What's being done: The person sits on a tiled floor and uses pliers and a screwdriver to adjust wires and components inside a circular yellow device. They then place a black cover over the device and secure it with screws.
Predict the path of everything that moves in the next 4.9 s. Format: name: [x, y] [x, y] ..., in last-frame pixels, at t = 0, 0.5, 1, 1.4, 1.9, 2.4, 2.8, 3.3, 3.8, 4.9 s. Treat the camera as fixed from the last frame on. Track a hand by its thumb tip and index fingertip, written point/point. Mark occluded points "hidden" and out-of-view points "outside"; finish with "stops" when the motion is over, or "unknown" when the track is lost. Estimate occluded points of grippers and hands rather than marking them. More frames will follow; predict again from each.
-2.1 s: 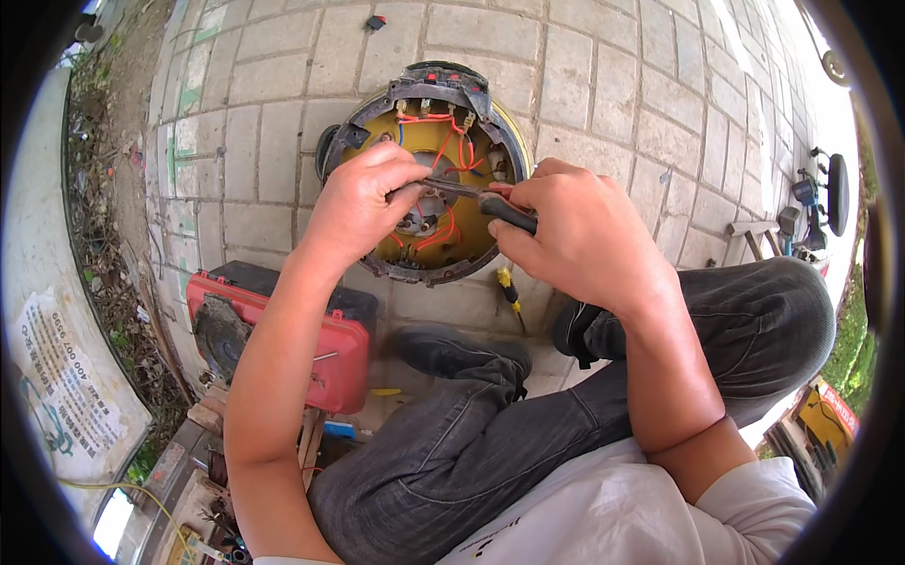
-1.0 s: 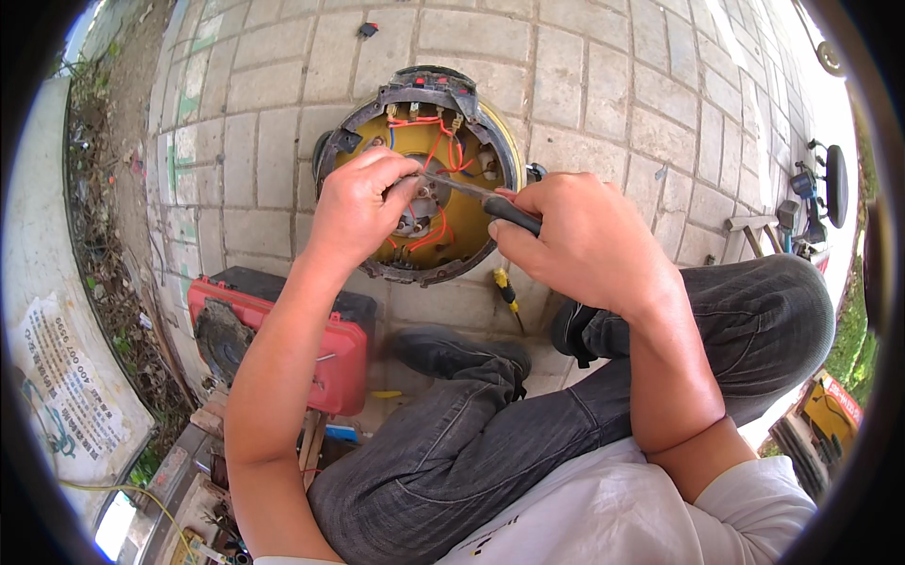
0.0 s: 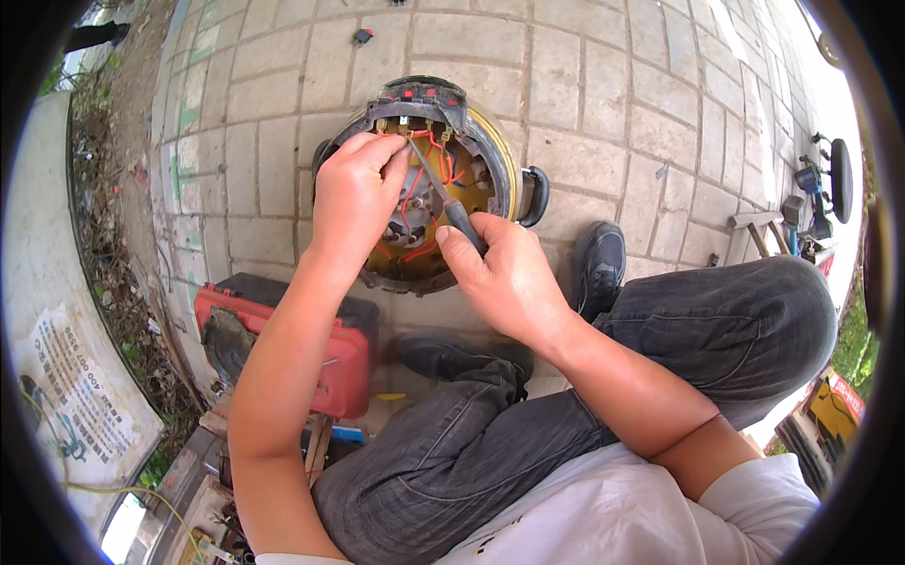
needle-nose pliers with red and black handles: [448, 202] [456, 200] [451, 183] [453, 184] [452, 183] [449, 183] [441, 193] [436, 195] [420, 186] [409, 195]
left hand: [400, 151]/[400, 140] [406, 160]/[403, 148] [401, 157]/[394, 87] [397, 152]/[395, 93] [393, 152]/[393, 93] [397, 150]/[393, 92] [393, 153]/[389, 93] [387, 152]/[391, 92] [386, 151]/[392, 93] [381, 157]/[400, 91]
right hand: [444, 237]/[461, 254] [461, 235]/[483, 219] [459, 218]/[479, 207] [460, 221]/[480, 207] [465, 211]/[475, 205] [462, 216]/[478, 228] [443, 218]/[472, 238] [465, 187]/[439, 212] [446, 177]/[418, 203] [424, 200]/[413, 241]

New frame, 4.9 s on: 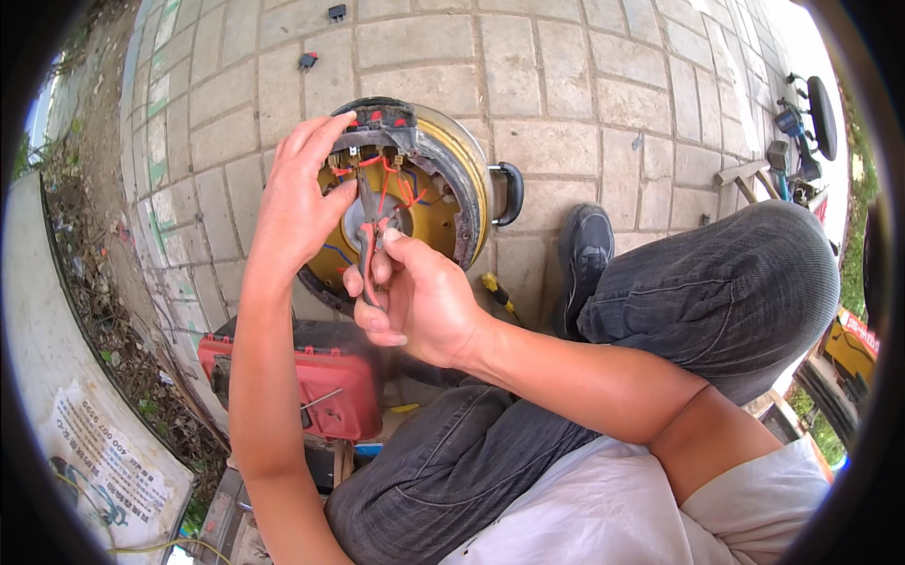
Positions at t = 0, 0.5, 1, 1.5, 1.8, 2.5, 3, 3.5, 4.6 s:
needle-nose pliers with red and black handles: [375, 226] [371, 215] [383, 241] [437, 147] [442, 106] [385, 102] [378, 108] [367, 105] [413, 223]
left hand: [343, 188]/[348, 117] [342, 174]/[351, 121] [349, 178]/[349, 119] [366, 169]/[357, 156] [366, 165]/[358, 154] [367, 164]/[358, 158] [369, 163]/[361, 157] [365, 160]/[358, 153] [360, 135]/[357, 107]
right hand: [391, 227]/[387, 272] [388, 215]/[384, 260] [401, 252]/[387, 300] [442, 194]/[493, 168] [483, 112]/[461, 70] [418, 89]/[390, 69] [408, 95]/[380, 74] [394, 92]/[368, 68] [446, 214]/[406, 244]

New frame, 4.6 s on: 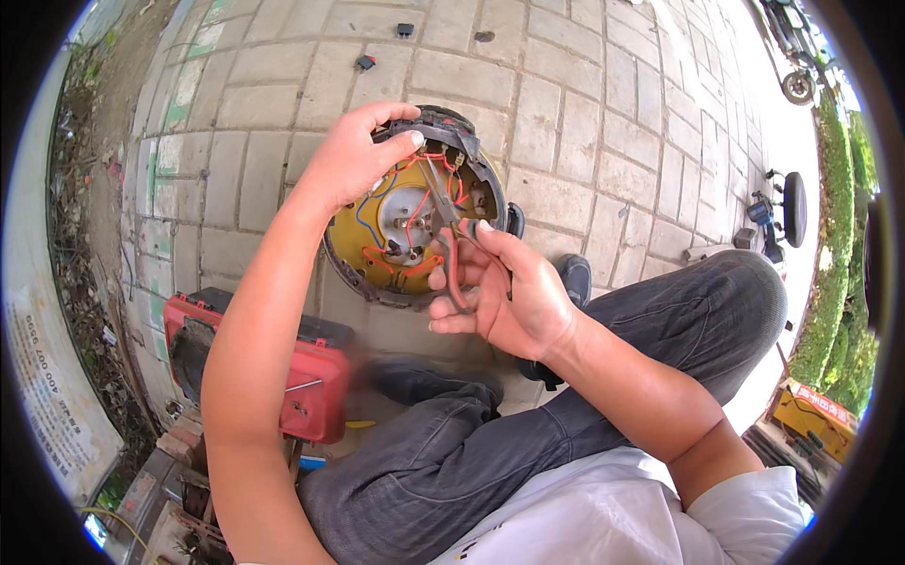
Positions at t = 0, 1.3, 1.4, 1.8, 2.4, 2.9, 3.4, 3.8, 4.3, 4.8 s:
needle-nose pliers with red and black handles: [451, 223] [428, 218] [428, 219] [424, 215] [423, 214] [421, 213] [416, 206] [415, 207] [414, 199] [420, 193]
left hand: [415, 139]/[415, 116] [407, 150]/[404, 123] [406, 151]/[405, 123] [402, 153]/[406, 123] [400, 153]/[404, 125] [399, 153]/[403, 127] [402, 154]/[412, 125] [407, 152]/[421, 124] [405, 152]/[421, 123] [400, 156]/[420, 128]
right hand: [484, 221]/[438, 241] [453, 219]/[407, 231] [452, 219]/[406, 231] [447, 221]/[413, 229] [443, 218]/[411, 231] [439, 219]/[411, 230] [422, 213]/[393, 214] [403, 230]/[386, 213] [398, 221]/[383, 203] [419, 213]/[404, 198]

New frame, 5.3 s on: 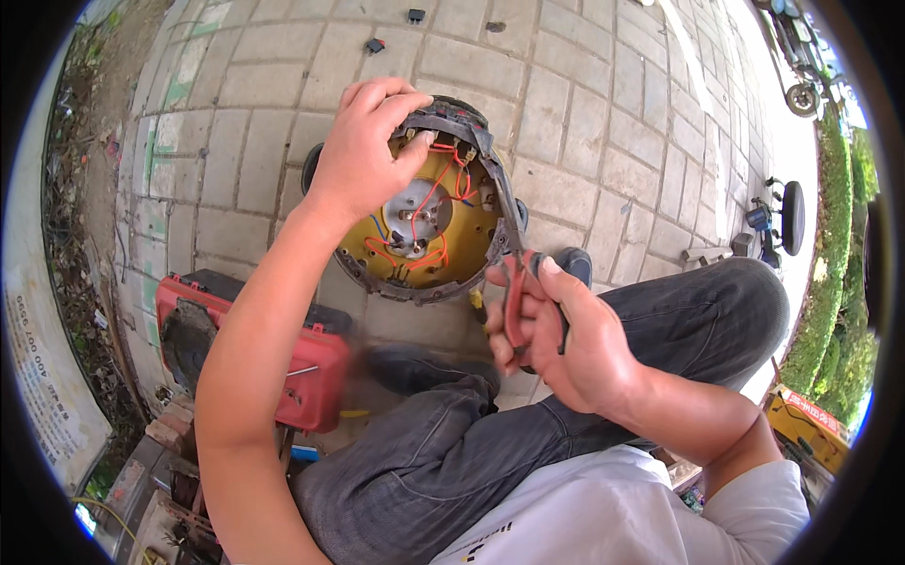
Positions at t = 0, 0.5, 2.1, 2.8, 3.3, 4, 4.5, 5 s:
needle-nose pliers with red and black handles: [520, 266] [566, 200] [509, 202] [505, 202] [500, 189] stops
left hand: [421, 136]/[426, 101] [477, 193]/[443, 169] [452, 205]/[449, 170] [448, 200]/[449, 159] [445, 194]/[450, 164] [434, 186]/[450, 168] stops
right hand: [543, 256]/[491, 285] [586, 221]/[593, 213] [509, 230]/[536, 224] [518, 242]/[529, 213] [517, 230]/[528, 195] [530, 212]/[535, 193] stops

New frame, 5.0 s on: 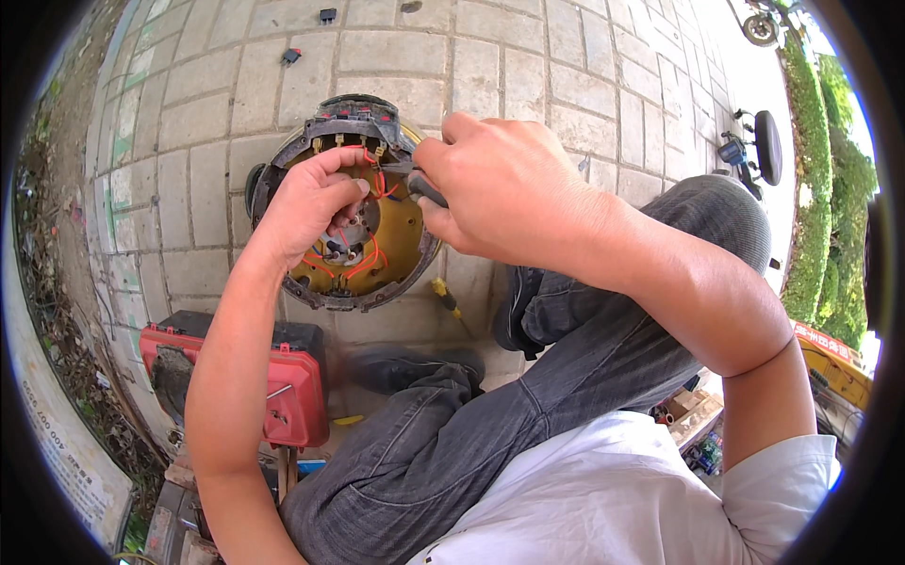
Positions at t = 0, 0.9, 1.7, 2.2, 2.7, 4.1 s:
needle-nose pliers with red and black handles: [416, 178] [429, 173] [430, 177] [431, 224] [431, 220] [511, 196]
left hand: [362, 185]/[375, 167] [360, 189]/[376, 173] [368, 192]/[378, 168] [377, 193]/[382, 164] [383, 195]/[384, 181] [390, 165]/[396, 170]
right hand: [446, 195]/[452, 173] [445, 193]/[457, 159] [451, 203]/[453, 168] [456, 214]/[418, 237] [459, 219]/[413, 231] [540, 184]/[500, 218]

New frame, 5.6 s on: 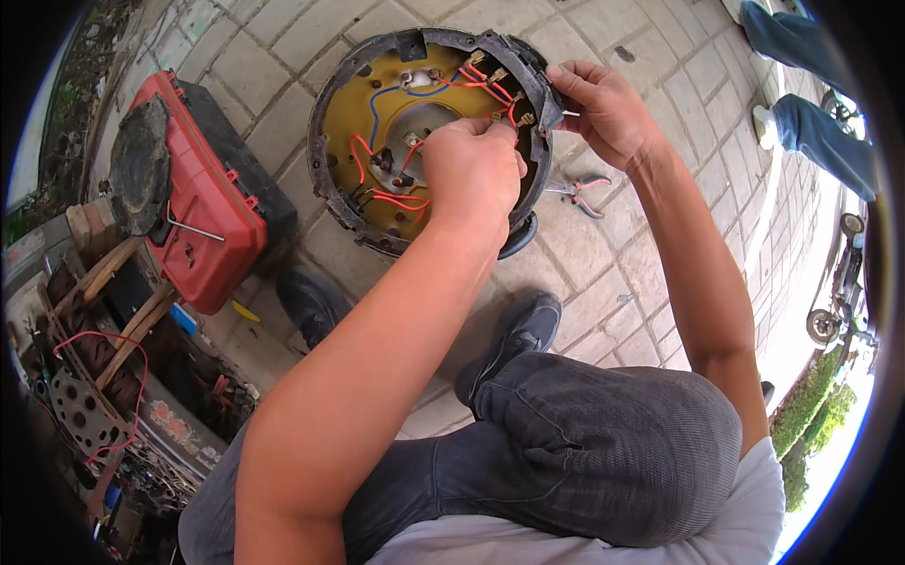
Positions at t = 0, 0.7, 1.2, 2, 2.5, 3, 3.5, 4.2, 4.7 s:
left hand: [514, 126]/[514, 126] [517, 129]/[524, 141] [495, 137]/[487, 153] [524, 131]/[498, 149] [517, 137]/[513, 166] [492, 141]/[514, 151] [495, 143]/[523, 149] [492, 133]/[520, 146] [491, 133]/[517, 146]
right hand: [545, 66]/[537, 80] [550, 65]/[539, 80] [548, 72]/[538, 88] [553, 89]/[531, 107] [565, 85]/[534, 104] [572, 85]/[543, 106] [572, 98]/[535, 102] [577, 89]/[542, 110] [569, 94]/[534, 107]

